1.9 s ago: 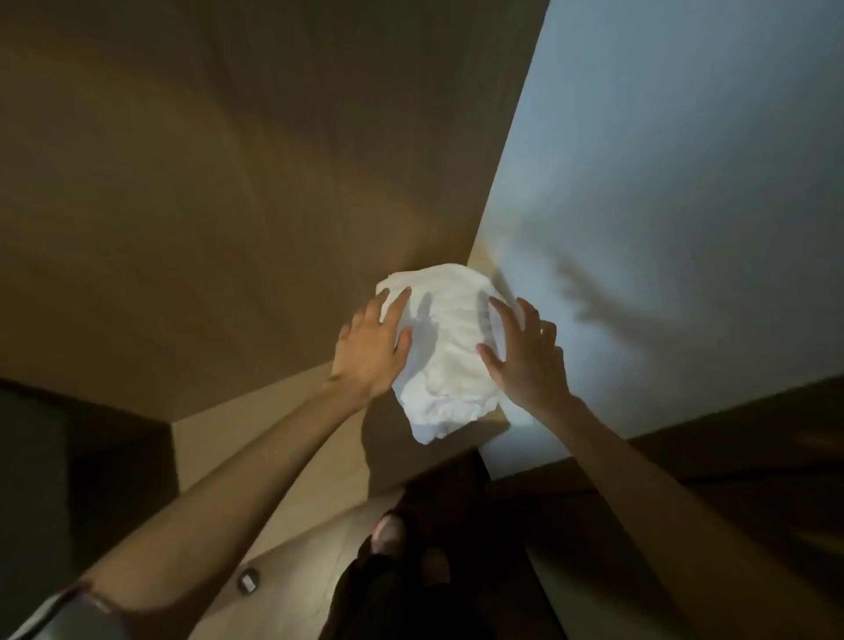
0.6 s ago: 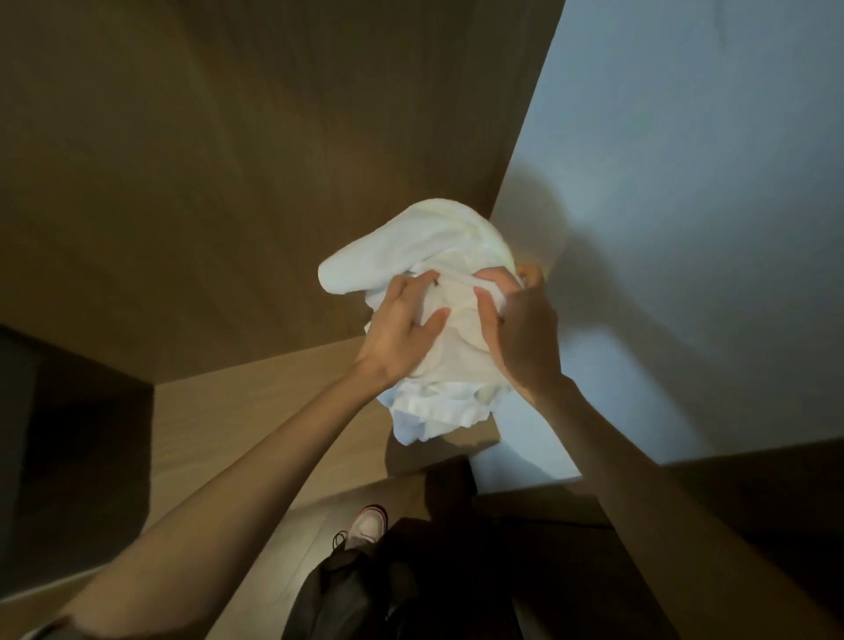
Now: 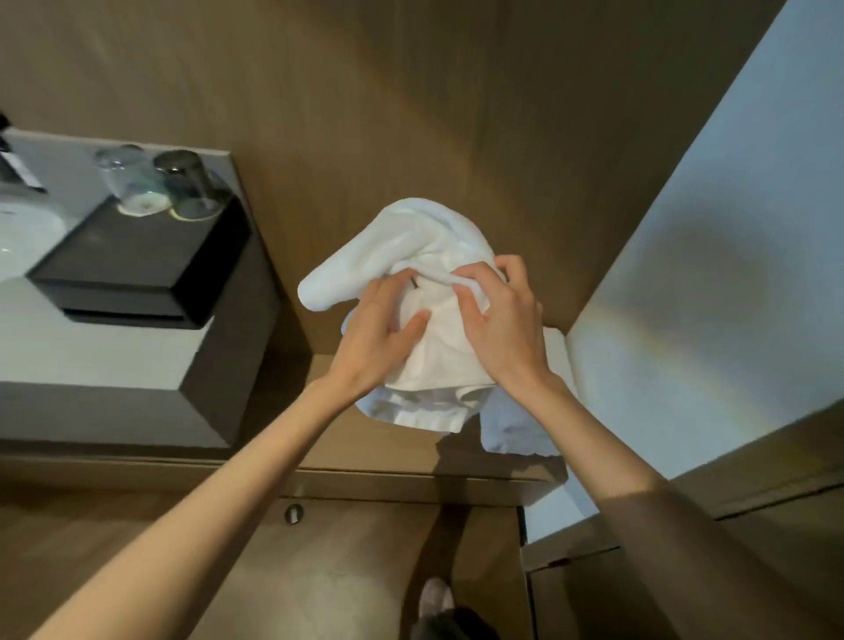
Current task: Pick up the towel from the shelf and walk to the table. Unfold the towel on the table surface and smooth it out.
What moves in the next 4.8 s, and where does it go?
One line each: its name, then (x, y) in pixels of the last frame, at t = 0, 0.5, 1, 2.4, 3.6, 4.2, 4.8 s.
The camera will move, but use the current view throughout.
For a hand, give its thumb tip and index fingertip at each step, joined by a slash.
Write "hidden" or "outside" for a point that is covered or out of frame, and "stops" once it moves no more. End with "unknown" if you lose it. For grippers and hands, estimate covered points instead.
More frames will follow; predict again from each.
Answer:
white towel: (422, 290) outside outside outside outside outside outside
white towel: (419, 408) outside outside outside outside outside outside
left hand: (427, 308)/(417, 272) outside outside outside outside outside outside
right hand: (464, 287)/(454, 275) outside outside outside outside outside outside

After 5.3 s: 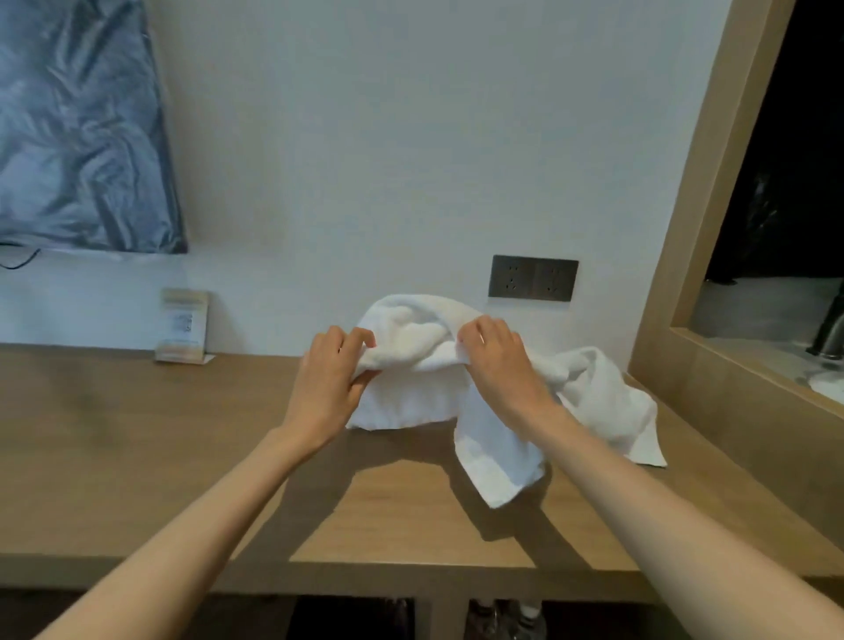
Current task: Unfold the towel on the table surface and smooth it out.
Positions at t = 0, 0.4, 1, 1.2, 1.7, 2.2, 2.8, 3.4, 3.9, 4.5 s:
white towel: (442, 376) (445, 453) (454, 432) (450, 440) (429, 349) (448, 487) (465, 512) (484, 514) (476, 533) (477, 492)
left hand: (376, 371)/(371, 347) (384, 411)/(370, 424) (363, 371)/(360, 378) (382, 387)/(369, 385) (357, 296)/(356, 296) (396, 387)/(392, 408) (356, 421)/(353, 455) (332, 480)/(361, 471) (353, 446)/(340, 450) (434, 302)/(444, 318)
right hand: (481, 363)/(467, 345) (439, 416)/(447, 394) (516, 350)/(498, 346) (467, 419)/(473, 397) (484, 261)/(475, 252) (456, 410)/(454, 408) (441, 399)/(452, 408) (368, 448)/(370, 443) (413, 427)/(415, 427) (435, 319)/(445, 322)

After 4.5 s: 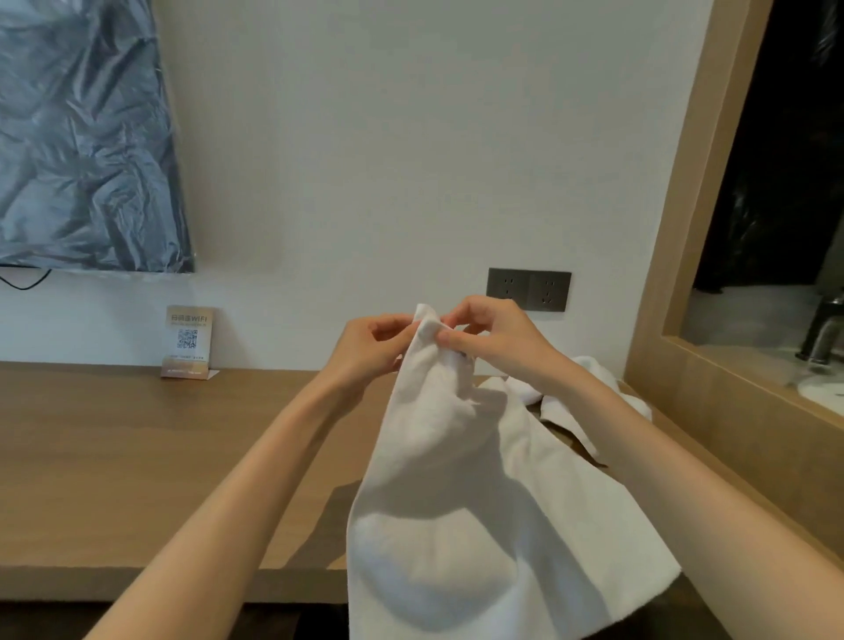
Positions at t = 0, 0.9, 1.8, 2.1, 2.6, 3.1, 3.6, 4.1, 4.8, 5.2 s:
white towel: (475, 495) (496, 498) (581, 408) (487, 367) (456, 347) (452, 393) (431, 476) (406, 486) (408, 492) (405, 494)
left hand: (432, 315)/(440, 330) (454, 325)/(442, 311) (390, 372)/(371, 392) (281, 251)/(290, 255) (238, 226)/(250, 205) (224, 149)/(235, 148) (302, 334)/(302, 341) (305, 391)/(300, 382) (348, 406)/(339, 391) (346, 406)/(333, 391)
right hand: (432, 331)/(442, 334) (476, 295)/(483, 318) (634, 150)/(631, 159) (624, 158)/(620, 164) (650, 201)/(631, 205) (686, 176)/(674, 179) (549, 344)/(541, 344) (483, 371)/(477, 370) (432, 407)/(435, 394) (442, 403)/(444, 396)

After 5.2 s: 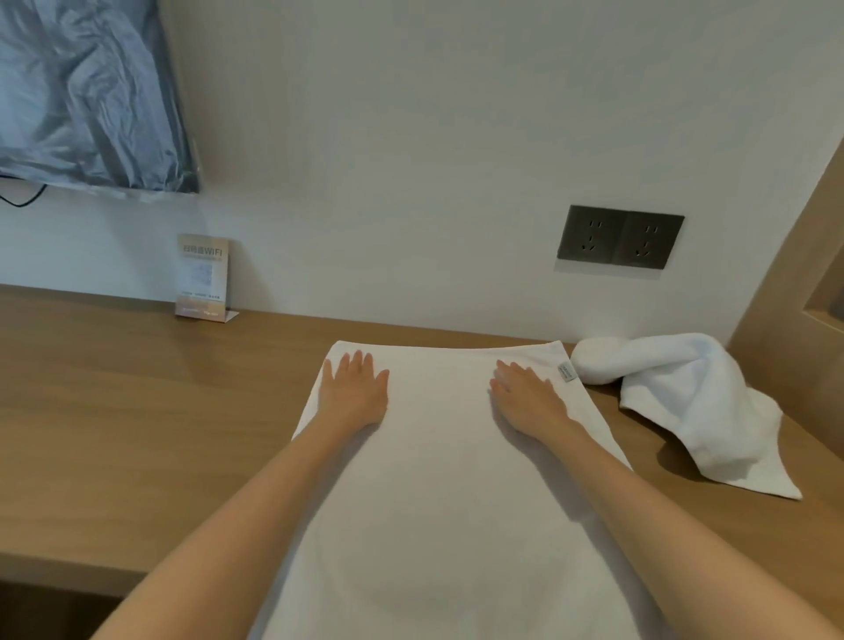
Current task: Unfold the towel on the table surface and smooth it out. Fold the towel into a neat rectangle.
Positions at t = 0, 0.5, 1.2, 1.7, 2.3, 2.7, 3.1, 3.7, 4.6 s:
white towel: (446, 482) (457, 477) (460, 493) (462, 478) (469, 472) (470, 477) (472, 461) (476, 526) (479, 428)
left hand: (379, 372)/(364, 351) (424, 449)/(410, 410) (315, 506)/(302, 458) (412, 490)/(403, 443) (459, 554)/(461, 500) (411, 625)/(456, 547) (373, 551)/(407, 516) (306, 466)/(290, 454) (356, 334)/(368, 349)
right hand: (498, 377)/(498, 366) (473, 455)/(464, 429) (586, 515)/(589, 472) (500, 502)/(493, 458) (496, 572)/(482, 526) (586, 588)/(530, 547) (584, 552)/(557, 521) (680, 473)/(675, 444) (631, 349)/(624, 356)

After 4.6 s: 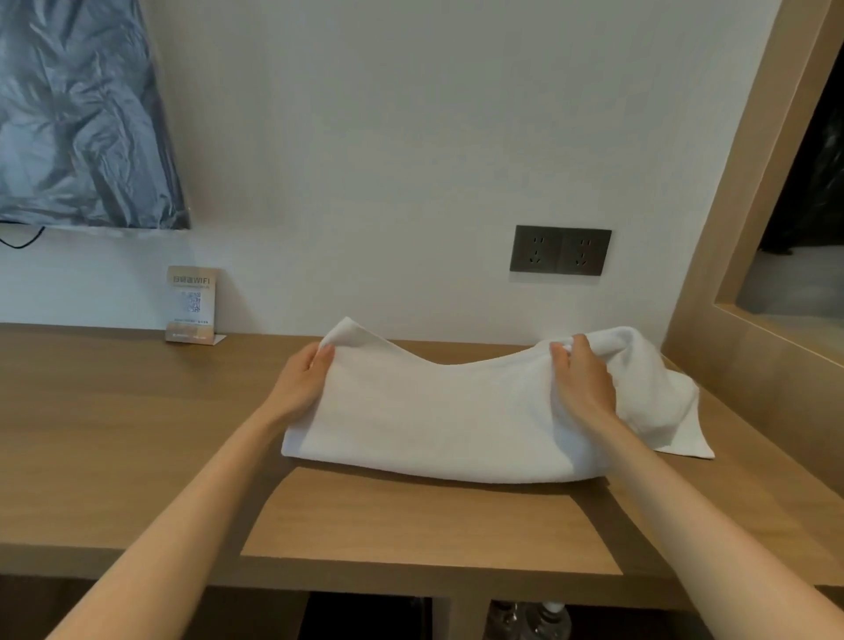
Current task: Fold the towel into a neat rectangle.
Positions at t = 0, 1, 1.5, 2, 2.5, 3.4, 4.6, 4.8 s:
white towel: (442, 416) (435, 420) (408, 429) (455, 448) (451, 450) (458, 462) (453, 466) (452, 469)
left hand: (332, 341)/(343, 354) (336, 377)/(333, 364) (295, 411)/(306, 375) (372, 459)/(354, 473) (390, 470)/(395, 432) (437, 443)/(418, 413) (417, 379)/(392, 360) (411, 392)/(390, 371)
right hand: (562, 341)/(561, 348) (509, 379)/(513, 370) (450, 442)/(427, 433) (503, 410)/(497, 404) (469, 468)/(478, 435) (488, 446)/(493, 420) (464, 376)/(469, 358) (471, 384)/(473, 390)

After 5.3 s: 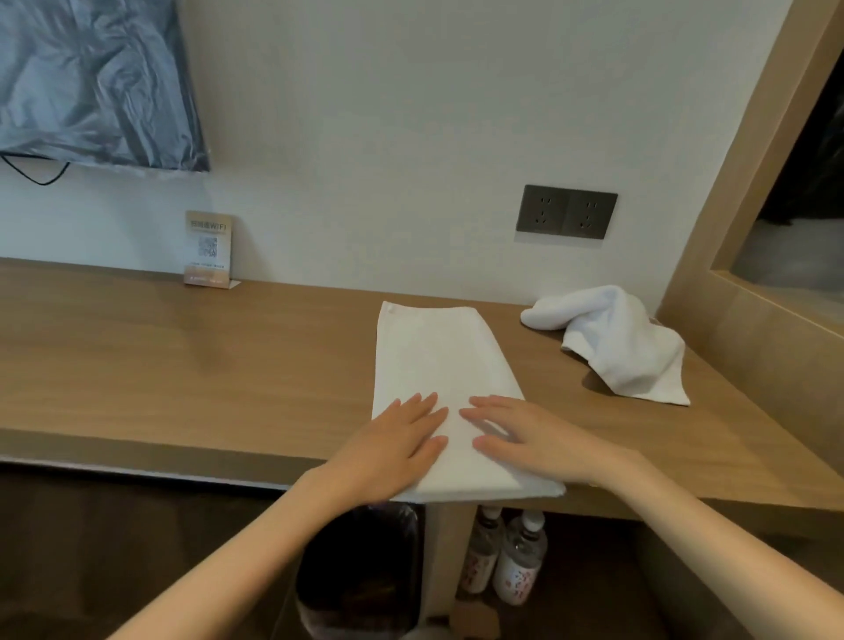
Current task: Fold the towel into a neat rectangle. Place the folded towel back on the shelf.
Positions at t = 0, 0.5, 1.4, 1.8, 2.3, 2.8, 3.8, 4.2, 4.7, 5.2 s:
white towel: (446, 389) (449, 398) (446, 345) (437, 356) (434, 361) (438, 361) (436, 358) (439, 351) (454, 292) (519, 169)
left hand: (446, 433)/(450, 396) (397, 483)/(429, 435) (391, 279)/(385, 298) (384, 304)/(378, 316) (380, 311)/(364, 320) (420, 332)/(416, 316) (395, 341)/(382, 325) (399, 326)/(394, 308) (416, 264)/(417, 254) (471, 133)/(473, 130)
right hand: (471, 437)/(454, 407) (522, 484)/(486, 443) (503, 278)/(503, 294) (479, 296)/(486, 307) (473, 313)/(485, 307) (429, 336)/(428, 318) (475, 344)/(480, 328) (473, 329)/(481, 311) (492, 264)/(489, 255) (573, 138)/(566, 135)

